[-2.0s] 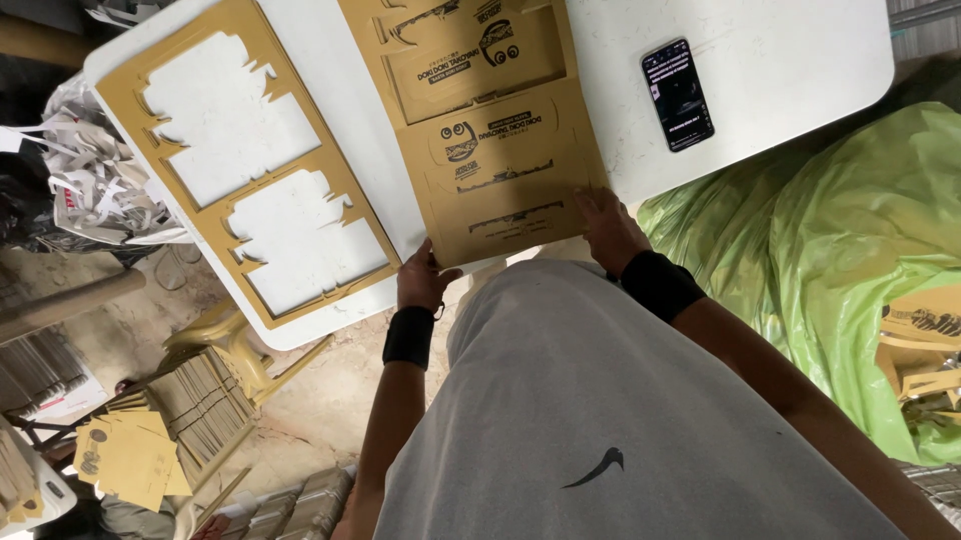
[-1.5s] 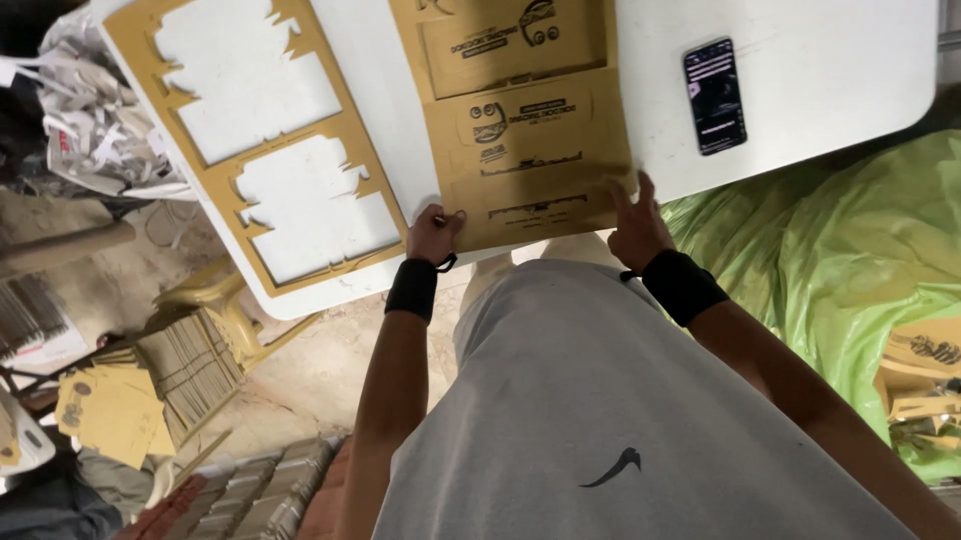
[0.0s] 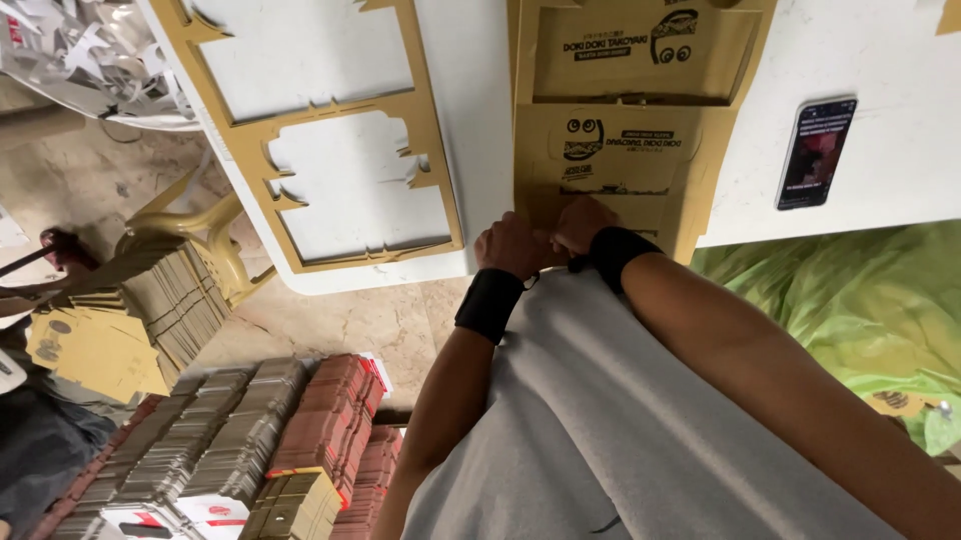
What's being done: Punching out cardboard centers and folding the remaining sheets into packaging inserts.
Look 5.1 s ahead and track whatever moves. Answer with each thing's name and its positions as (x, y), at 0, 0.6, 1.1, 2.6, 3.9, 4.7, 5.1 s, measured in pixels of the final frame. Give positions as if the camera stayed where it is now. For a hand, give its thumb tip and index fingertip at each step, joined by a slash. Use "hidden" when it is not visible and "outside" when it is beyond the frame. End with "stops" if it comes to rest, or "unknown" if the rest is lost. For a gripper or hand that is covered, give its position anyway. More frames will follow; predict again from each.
stack of printed die-cut cardboard sheets: (628, 105) (619, 108) (622, 121) (624, 123) (619, 101) (644, 80) (639, 80)
left hand: (541, 233)/(521, 238) (529, 233)/(515, 241) (535, 248)/(531, 253) (523, 270)/(547, 266) (668, 254)/(707, 197) (675, 255)/(734, 187) (669, 257)/(724, 187)
right hand: (553, 242)/(561, 252) (549, 240)/(558, 253) (548, 256)/(559, 263) (591, 253)/(617, 269) (700, 244)/(665, 257) (677, 246)/(649, 270) (682, 245)/(649, 267)

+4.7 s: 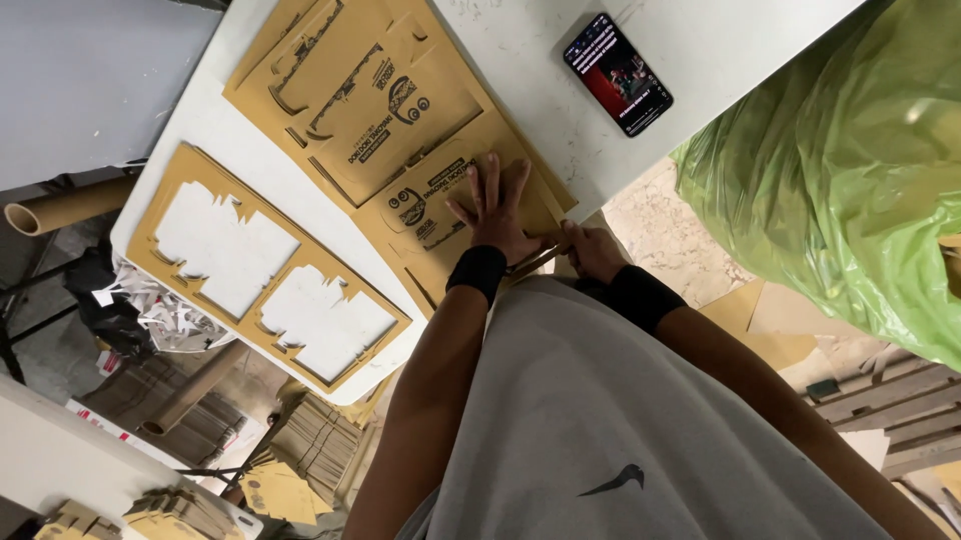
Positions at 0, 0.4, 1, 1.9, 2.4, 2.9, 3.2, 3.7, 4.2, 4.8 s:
stack of printed die-cut cardboard sheets: (402, 138) (402, 140) (402, 148) (398, 140) (399, 149) (397, 141) (401, 143) (394, 149) (408, 161) (409, 172)
left hand: (540, 238)/(528, 158) (543, 241)/(528, 162) (548, 236)/(518, 157) (537, 212)/(505, 156) (510, 218)/(500, 149) (552, 209)/(503, 150) (526, 192)/(503, 154) (443, 218)/(432, 196) (384, 238)/(375, 238) (389, 237)/(390, 242)
right hand: (567, 220)/(563, 254) (566, 218)/(563, 251) (571, 210)/(566, 246) (536, 204)/(546, 236) (559, 210)/(579, 225) (544, 202)/(565, 219) (517, 219)/(534, 221) (541, 214)/(574, 206) (563, 209)/(570, 188) (392, 233)/(419, 253)

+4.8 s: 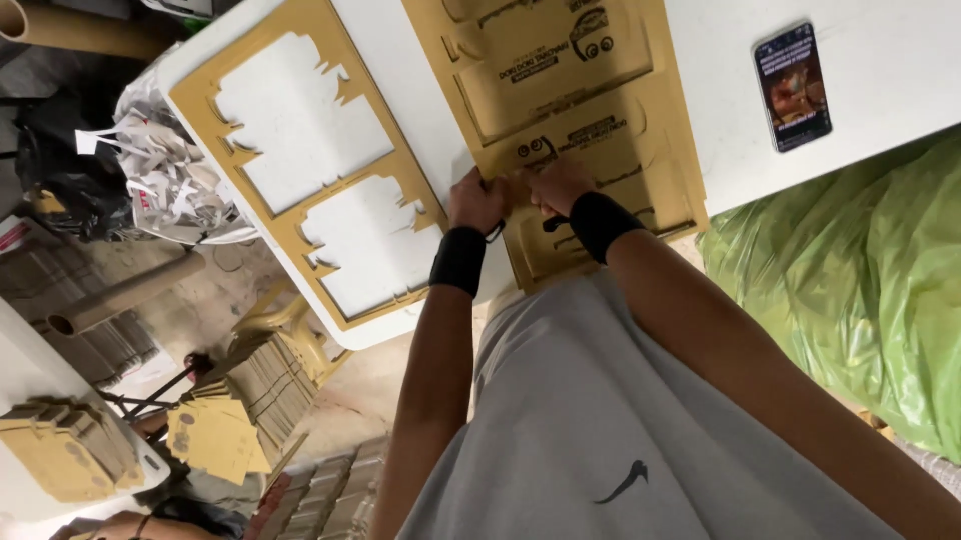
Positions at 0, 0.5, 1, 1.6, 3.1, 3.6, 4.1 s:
stack of printed die-cut cardboard sheets: (559, 114) (553, 97) (546, 96) (562, 112) (540, 109) (537, 108) (547, 111)
left hand: (501, 176)/(492, 184) (495, 156)/(487, 167) (519, 187)/(512, 187) (495, 204)/(488, 197) (508, 224)/(489, 224) (519, 219)/(502, 220) (504, 192)/(501, 205)
right hand: (517, 170)/(536, 201) (503, 165)/(531, 192) (533, 191)/(542, 198) (517, 190)/(531, 214) (491, 189)/(529, 211) (505, 191)/(525, 198) (508, 190)/(532, 218)

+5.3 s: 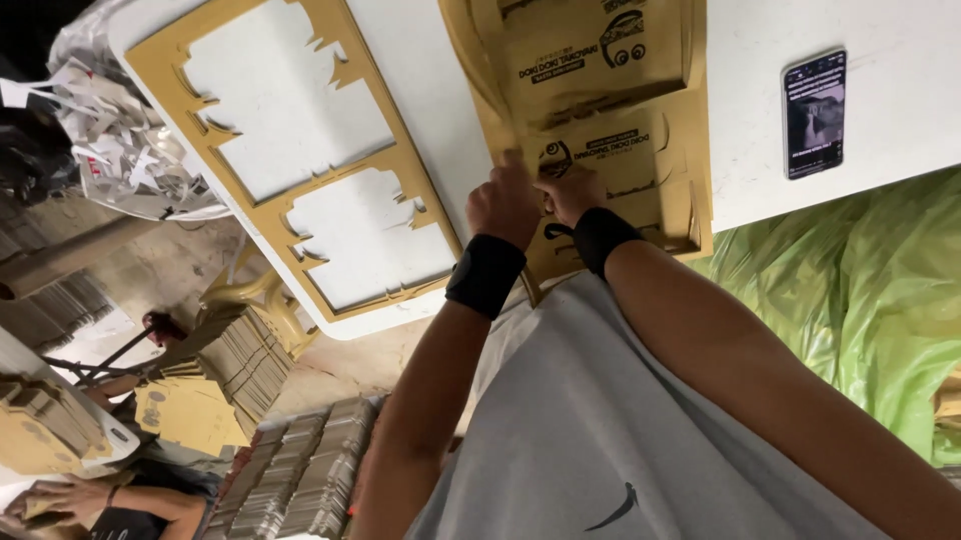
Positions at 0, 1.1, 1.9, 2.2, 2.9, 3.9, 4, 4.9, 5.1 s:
left hand: (523, 189)/(512, 168) (516, 198)/(496, 191) (512, 192)/(469, 170) (667, 138)/(591, 102) (664, 137)/(576, 96) (689, 145)/(586, 100) (685, 160)/(595, 110) (685, 157)/(583, 122) (688, 160)/(581, 124)
right hand: (535, 178)/(550, 202) (682, 134)/(711, 123) (671, 125)/(677, 115) (681, 121)/(682, 120) (640, 110)/(672, 100) (686, 156)/(691, 132) (691, 150)/(685, 135) (689, 165)/(690, 150) (685, 164)/(686, 152)

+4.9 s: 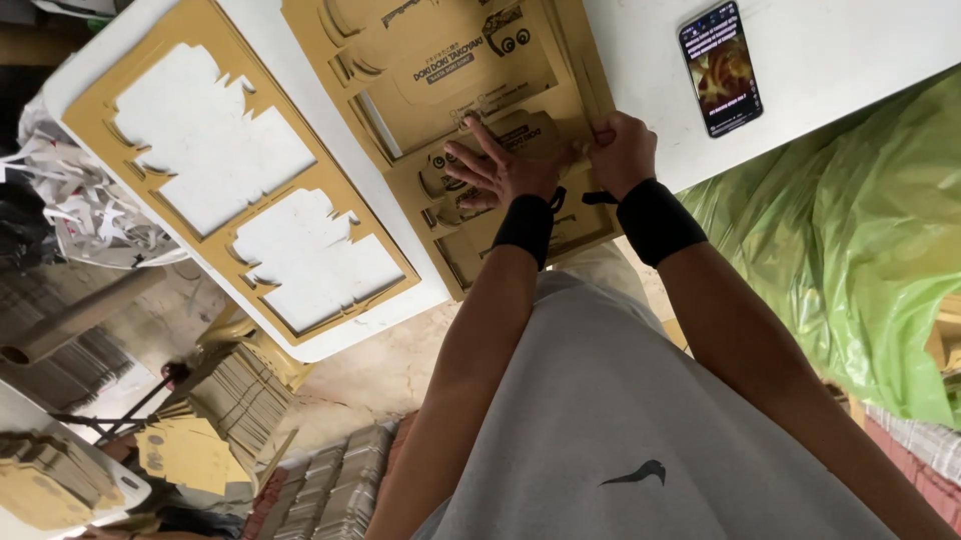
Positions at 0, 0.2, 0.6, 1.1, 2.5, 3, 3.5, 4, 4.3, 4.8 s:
stack of printed die-cut cardboard sheets: (468, 117) (462, 115) (461, 117) (455, 114) stops
left hand: (574, 138)/(466, 120) (576, 140)/(465, 122) (560, 155)/(463, 120) (572, 150)/(463, 124) (569, 146)/(463, 122) (569, 146)/(465, 123) (563, 150)/(467, 122) stops
right hand: (594, 146)/(594, 132) (593, 146)/(593, 134) (596, 148)/(597, 135) (591, 145)/(590, 137) (570, 165)/(582, 170) (582, 162)/(593, 172) (566, 178)/(577, 178) (568, 155)/(576, 177) (571, 159)/(570, 177) (574, 180)/(600, 176)

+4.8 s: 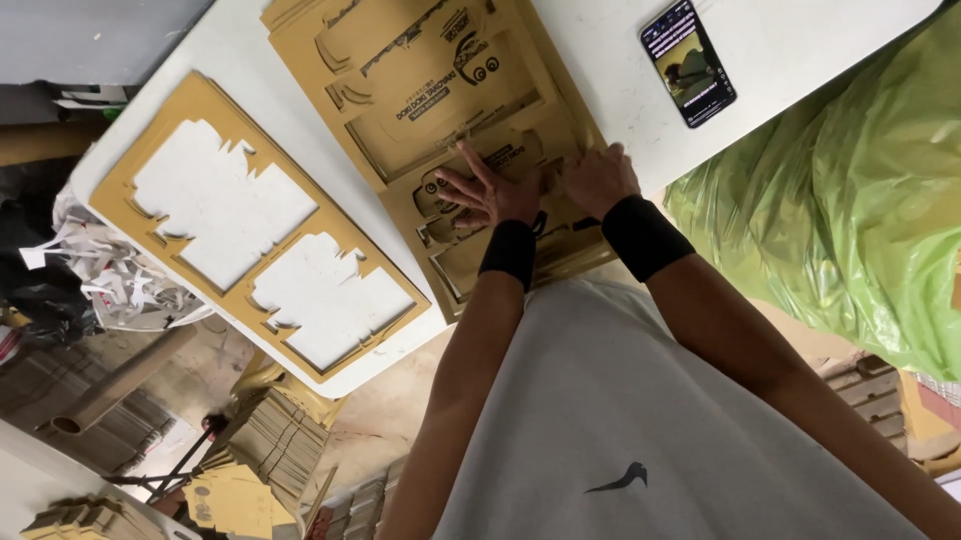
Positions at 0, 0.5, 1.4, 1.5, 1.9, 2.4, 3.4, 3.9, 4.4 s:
left hand: (542, 161)/(456, 146) (522, 146)/(452, 146) (515, 150)/(440, 158) (521, 156)/(436, 162) (434, 182)/(376, 162) (403, 178)/(391, 157) (403, 197)/(399, 179) (414, 168)/(392, 132) (410, 170)/(375, 137)
right hand: (563, 186)/(588, 178) (546, 155)/(561, 152) (547, 140)/(558, 161) (560, 128)/(560, 144) (543, 122)/(540, 154) (554, 125)/(552, 156) (564, 120)/(553, 148) (563, 116)/(560, 154) (561, 113)/(559, 153)

